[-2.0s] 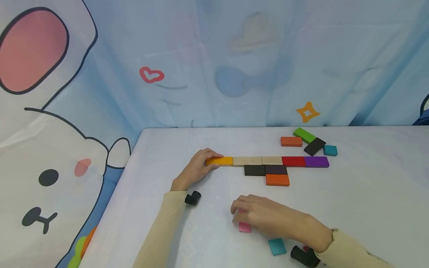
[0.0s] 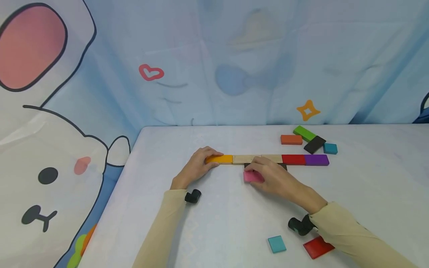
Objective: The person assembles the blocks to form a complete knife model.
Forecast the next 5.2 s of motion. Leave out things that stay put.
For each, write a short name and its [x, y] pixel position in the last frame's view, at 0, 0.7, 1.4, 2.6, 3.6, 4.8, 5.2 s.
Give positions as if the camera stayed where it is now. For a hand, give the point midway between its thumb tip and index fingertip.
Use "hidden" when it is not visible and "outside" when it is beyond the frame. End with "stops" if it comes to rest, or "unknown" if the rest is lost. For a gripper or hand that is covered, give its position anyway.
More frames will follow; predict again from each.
red rectangular block: [320, 246] [320, 246] [320, 246] [318, 241] [255, 186] stops
right hand: [259, 176] [261, 177] [270, 179] [318, 244] [261, 185] stops

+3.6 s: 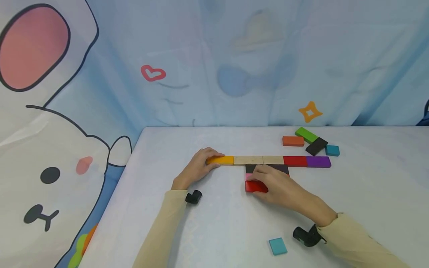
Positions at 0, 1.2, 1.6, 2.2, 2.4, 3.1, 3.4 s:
left hand: [234, 160] [234, 160] [234, 160] [235, 160] [246, 160] [270, 175] [270, 175]
right hand: [263, 186] [262, 188] [263, 188] [294, 193] [307, 189] [330, 151] [323, 151]

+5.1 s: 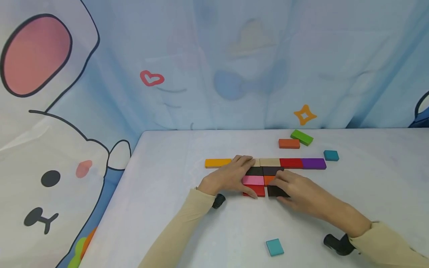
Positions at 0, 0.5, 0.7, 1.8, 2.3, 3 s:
right hand: [284, 191] [281, 192] [281, 192] [301, 185] [313, 175] [311, 141]

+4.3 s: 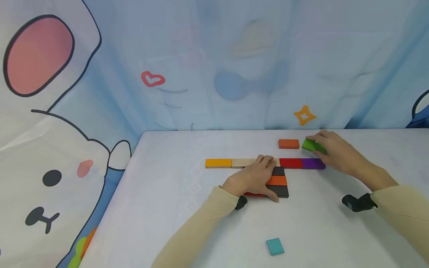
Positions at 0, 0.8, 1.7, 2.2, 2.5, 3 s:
green rectangular block: [314, 147] [298, 173] stops
right hand: [319, 146] [304, 174] [301, 175] [300, 173] [299, 164] [295, 147]

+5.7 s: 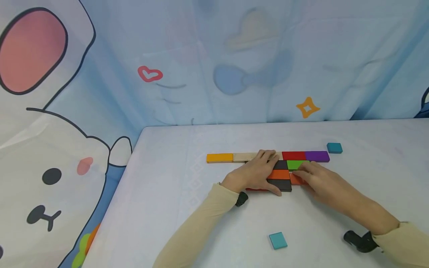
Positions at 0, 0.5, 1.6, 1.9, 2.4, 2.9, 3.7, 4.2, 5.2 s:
teal square block: [334, 147] [334, 147] [334, 147] [335, 148] [335, 148] [340, 155] [318, 167] stops
right hand: [307, 178] [307, 177] [307, 176] [323, 158] [341, 149] [347, 158] [325, 168] [326, 168] [292, 219]

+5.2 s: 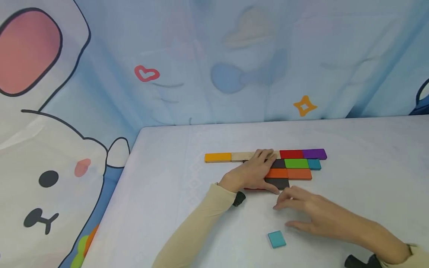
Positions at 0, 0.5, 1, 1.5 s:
teal square block: [276, 239] [278, 239] [299, 210] [299, 185]
right hand: [290, 216] [281, 242] [302, 212] [303, 186]

